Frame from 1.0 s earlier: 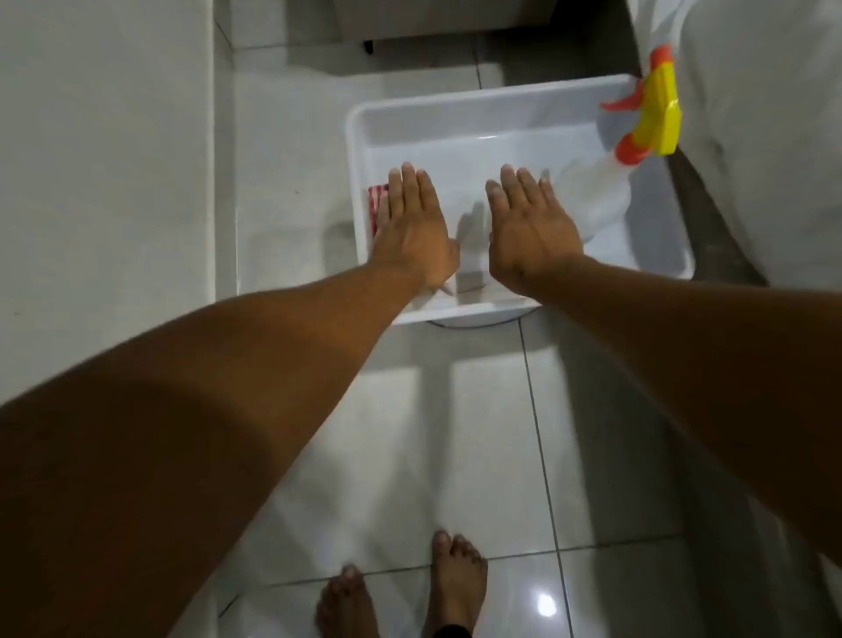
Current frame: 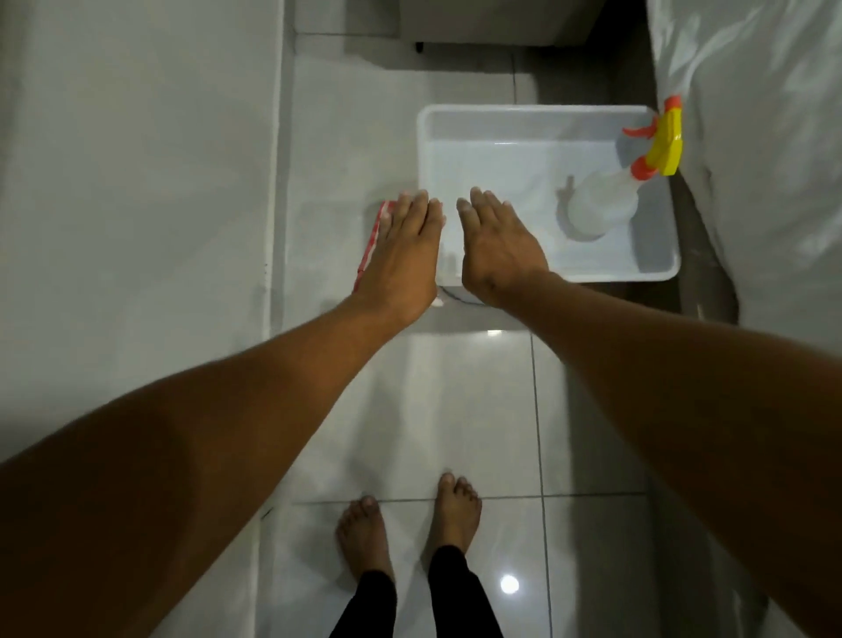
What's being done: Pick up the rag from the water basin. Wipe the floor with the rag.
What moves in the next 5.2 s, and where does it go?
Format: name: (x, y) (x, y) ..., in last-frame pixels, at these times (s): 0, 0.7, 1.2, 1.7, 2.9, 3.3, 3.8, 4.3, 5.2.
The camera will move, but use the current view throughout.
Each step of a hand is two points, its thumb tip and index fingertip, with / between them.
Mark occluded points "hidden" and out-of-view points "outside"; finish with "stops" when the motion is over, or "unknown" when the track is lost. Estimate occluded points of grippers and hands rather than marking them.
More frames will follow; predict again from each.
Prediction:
red and white striped rag: (378, 239) (296, 425) (289, 390) (293, 392) (301, 297) (293, 338) (295, 255) (297, 251) (297, 247)
left hand: (423, 275)/(431, 195) (318, 433)/(322, 397) (307, 392)/(301, 368) (313, 395)/(305, 369) (317, 308)/(321, 280) (311, 349)/(304, 317) (311, 263)/(306, 232) (319, 254)/(311, 229) (315, 253)/(309, 226)
right hand: (477, 246)/(466, 195) (375, 385)/(366, 356) (354, 362)/(363, 330) stops

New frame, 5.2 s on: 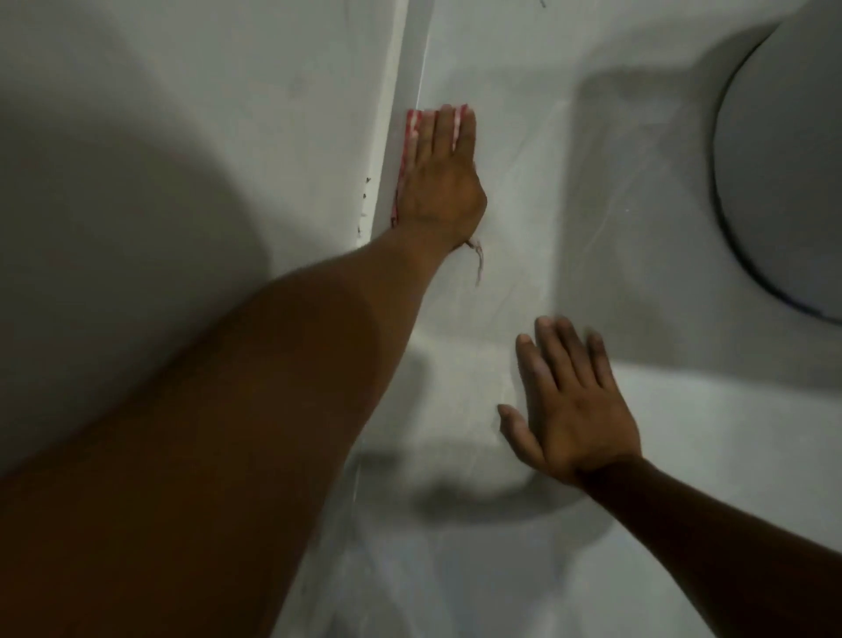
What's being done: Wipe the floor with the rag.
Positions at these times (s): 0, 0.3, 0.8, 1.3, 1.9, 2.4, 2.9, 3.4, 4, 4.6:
red and white striped rag: (429, 154) (387, 454) (416, 252) (401, 356) (414, 332) (416, 260) (431, 168) (398, 384) (392, 420) (409, 399)
left hand: (463, 170)/(459, 110) (415, 471)/(412, 419) (433, 280)/(436, 209) (428, 374)/(421, 326) (434, 363)/(446, 306) (436, 288)/(440, 230) (448, 205)/(452, 133) (417, 413)/(424, 359) (430, 450)/(414, 396) (425, 433)/(454, 354)
right hand: (506, 400)/(531, 331) (506, 401)/(532, 329) (507, 400)/(533, 329) (505, 403)/(531, 330) (507, 400)/(532, 329) (506, 400)/(530, 331) (505, 399)/(530, 330) (507, 400)/(532, 331) (506, 400)/(531, 329) (543, 393)/(538, 322)

